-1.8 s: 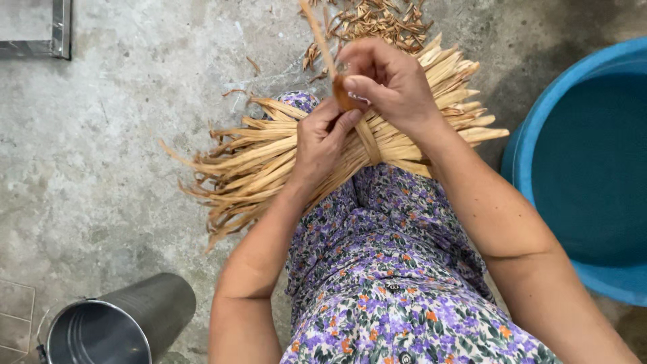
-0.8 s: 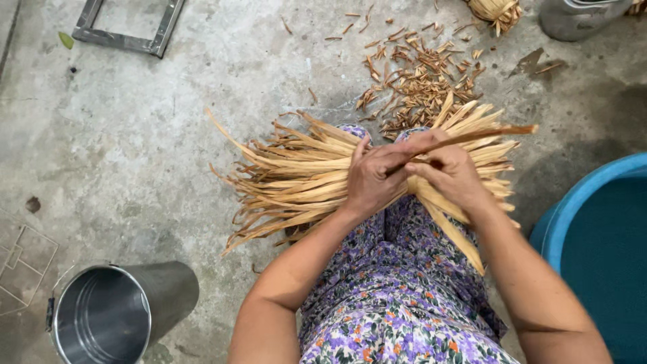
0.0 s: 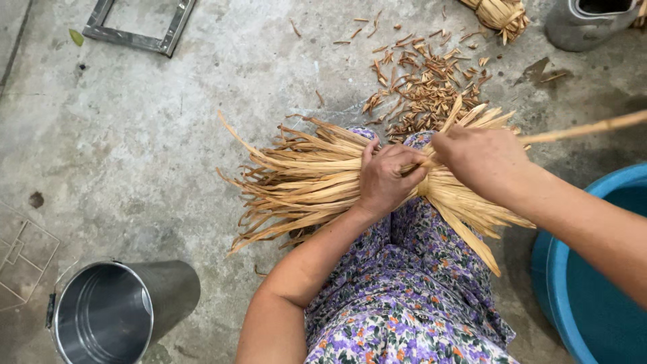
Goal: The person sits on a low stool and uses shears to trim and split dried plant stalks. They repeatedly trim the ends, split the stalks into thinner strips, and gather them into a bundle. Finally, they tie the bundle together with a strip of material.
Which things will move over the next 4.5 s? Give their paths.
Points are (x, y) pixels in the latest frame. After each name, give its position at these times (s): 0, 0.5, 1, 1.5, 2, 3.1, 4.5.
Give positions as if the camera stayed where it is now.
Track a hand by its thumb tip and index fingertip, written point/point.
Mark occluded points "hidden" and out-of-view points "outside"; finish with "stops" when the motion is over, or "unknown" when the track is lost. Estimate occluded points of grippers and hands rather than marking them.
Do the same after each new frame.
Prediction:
brown dried tying strip: (429, 167) (425, 175) (424, 177) (416, 176) (415, 170) (407, 162) (415, 171)
left hand: (428, 168)/(425, 162) (427, 168)/(423, 160) (425, 170)/(428, 167) (418, 168)/(410, 153) (401, 169)/(404, 165) (395, 170)/(402, 165) (408, 177)/(406, 167)
right hand: (443, 162)/(451, 152) (424, 160)/(433, 155) (430, 191)/(439, 184) (416, 158)/(428, 149) (426, 169)/(435, 165) (413, 168)/(421, 158) (424, 174)/(430, 168)

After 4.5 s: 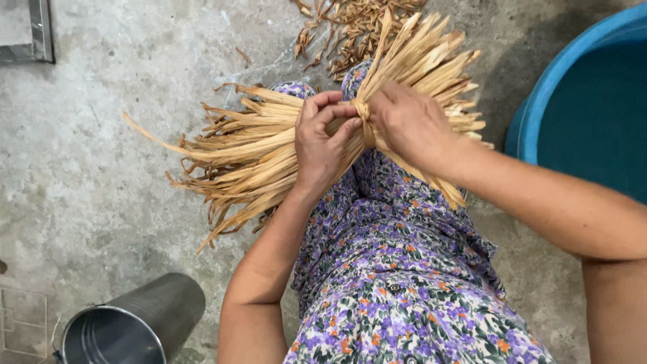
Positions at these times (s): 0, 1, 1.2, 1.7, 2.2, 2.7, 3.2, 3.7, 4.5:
bundle of dried stalks: (334, 133) (323, 132) (326, 130) (331, 133) (333, 131) (331, 132) (339, 129) (352, 51) (379, 71)
brown dried tying strip: (363, 113) (350, 112) (356, 116) (357, 118) (357, 115) (352, 120) (353, 130) (343, 89) (409, 180)
left hand: (359, 122)/(353, 111) (352, 124)/(340, 112) (353, 126)/(344, 115) (352, 129)/(344, 117) (349, 129)/(345, 118) (340, 122)/(340, 119) (382, 86)/(359, 61) (386, 36)/outside (391, 160)/(384, 60)
right hand: (373, 114)/(377, 106) (359, 119)/(367, 116) (372, 129)/(369, 119) (369, 119)/(370, 113) (360, 132)/(360, 96) (356, 131)/(348, 96) (383, 196)/(383, 178) (401, 83)/(408, 57) (412, 154)/(401, 32)

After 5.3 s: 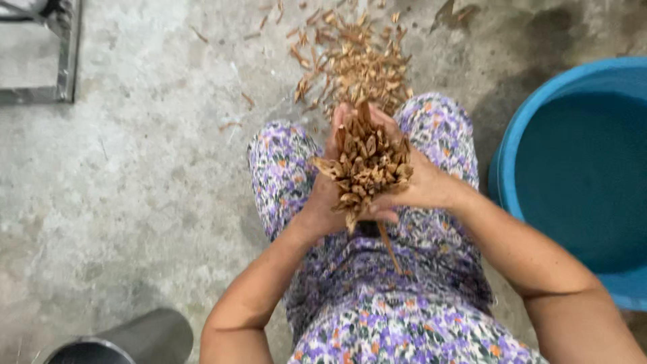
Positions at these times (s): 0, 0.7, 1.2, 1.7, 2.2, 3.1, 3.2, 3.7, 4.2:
bundle of dried stalks: (366, 167) (381, 162) (381, 158) (371, 166) (366, 166) (366, 159) (366, 159) (359, 145) (360, 140)
brown dried tying strip: (387, 243) (384, 233) (377, 235) (374, 236) (374, 241) (374, 241) (374, 241) hidden hidden
long pale dried tying strip: hidden hidden hidden (437, 34) (381, 113) (357, 235) (364, 231) (378, 222) (382, 206)
left hand: (393, 219)/(338, 116) (403, 187)/(371, 125) (399, 189)/(368, 121) (340, 227)/(341, 113) (297, 99)/(324, 87) (358, 224)/(370, 219) (364, 218)/(376, 212) (379, 215)/(386, 194) (377, 206)/(374, 191)
right hand: (371, 211)/(373, 107) (391, 102)/(372, 92) unknown

